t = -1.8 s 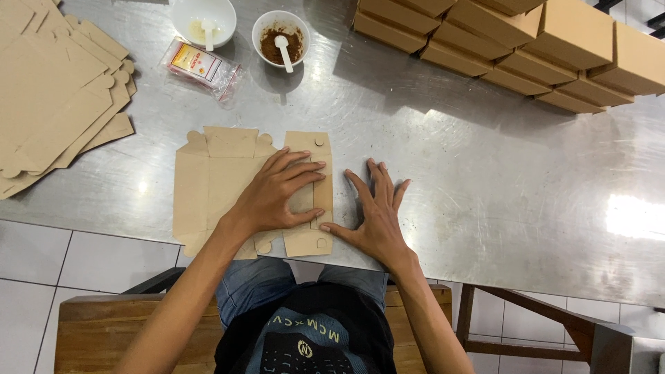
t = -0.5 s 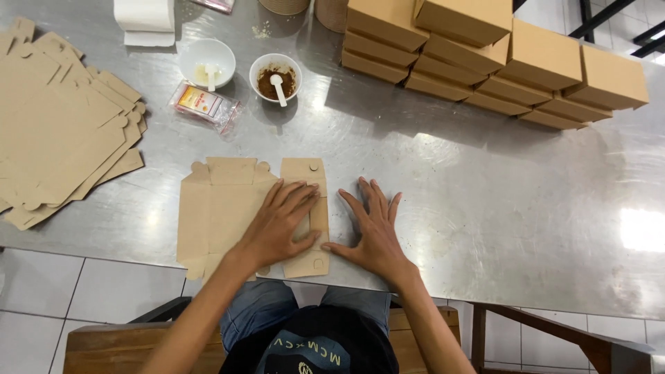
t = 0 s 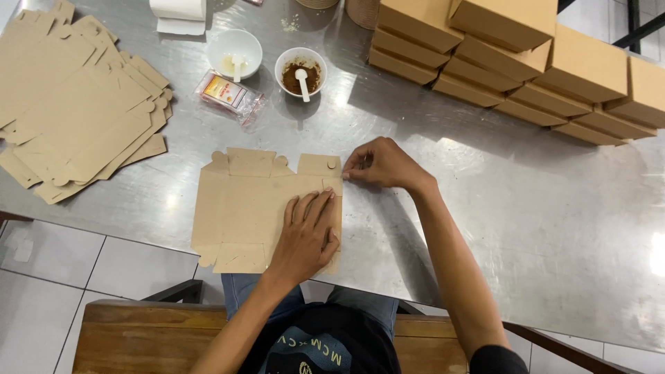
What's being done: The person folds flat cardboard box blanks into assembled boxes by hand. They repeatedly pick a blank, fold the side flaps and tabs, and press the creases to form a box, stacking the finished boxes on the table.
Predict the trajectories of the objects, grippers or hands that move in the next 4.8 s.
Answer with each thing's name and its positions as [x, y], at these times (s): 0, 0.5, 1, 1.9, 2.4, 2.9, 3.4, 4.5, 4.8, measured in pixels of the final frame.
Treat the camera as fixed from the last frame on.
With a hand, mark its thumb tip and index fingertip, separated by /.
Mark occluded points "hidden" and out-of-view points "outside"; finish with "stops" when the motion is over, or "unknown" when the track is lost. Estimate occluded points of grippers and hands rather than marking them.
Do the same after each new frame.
left hand: [330, 232]/[335, 200] [330, 230]/[335, 200] [330, 232]/[334, 199] [331, 232]/[335, 201] [331, 232]/[335, 202] [335, 234]/[337, 202] [348, 241]/[331, 242] [348, 247]/[350, 221] [349, 245]/[353, 222]
right hand: [345, 177]/[343, 174] [339, 183]/[346, 177] [330, 182]/[345, 174] [339, 184]/[348, 173] [339, 183]/[347, 173] [326, 182]/[342, 173] [347, 182]/[359, 174] [369, 192]/[354, 187] [369, 195]/[354, 188]

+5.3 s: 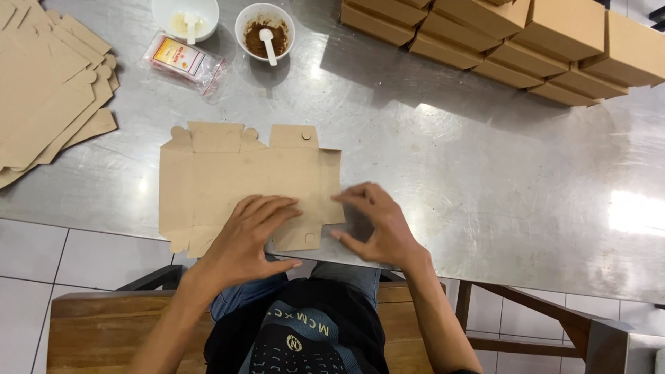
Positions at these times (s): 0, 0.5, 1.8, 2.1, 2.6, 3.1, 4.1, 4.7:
flat brown cardboard box blank: [245, 189] [265, 198] [292, 202] stops
left hand: [300, 265]/[304, 213] [323, 246]/[322, 214] [332, 195]/[342, 179] stops
right hand: [334, 231]/[332, 202] [368, 200]/[361, 196] [341, 197]/[391, 145] [356, 180]/[391, 147] [342, 193]/[389, 146] [330, 213]/[385, 145] [354, 180]/[386, 150] [332, 210]/[384, 147]

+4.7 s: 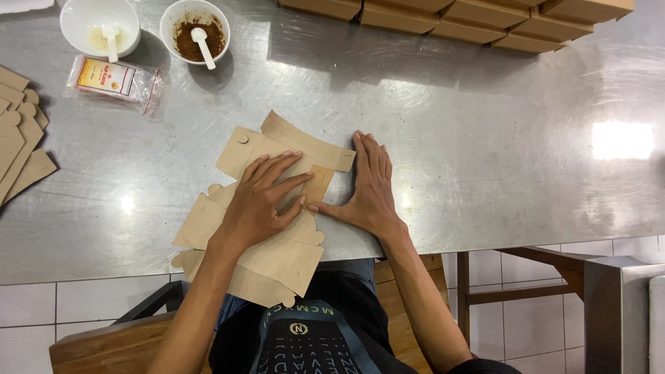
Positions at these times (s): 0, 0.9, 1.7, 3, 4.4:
left hand: [305, 197]/[312, 177] [306, 198]/[313, 178] [305, 197]/[313, 177] [271, 186]/[219, 144] [263, 141]/[255, 119]
right hand: [309, 211]/[351, 135] [330, 175]/[353, 138] [314, 208]/[353, 134] [320, 173]/[329, 134] [273, 187]/[276, 155]

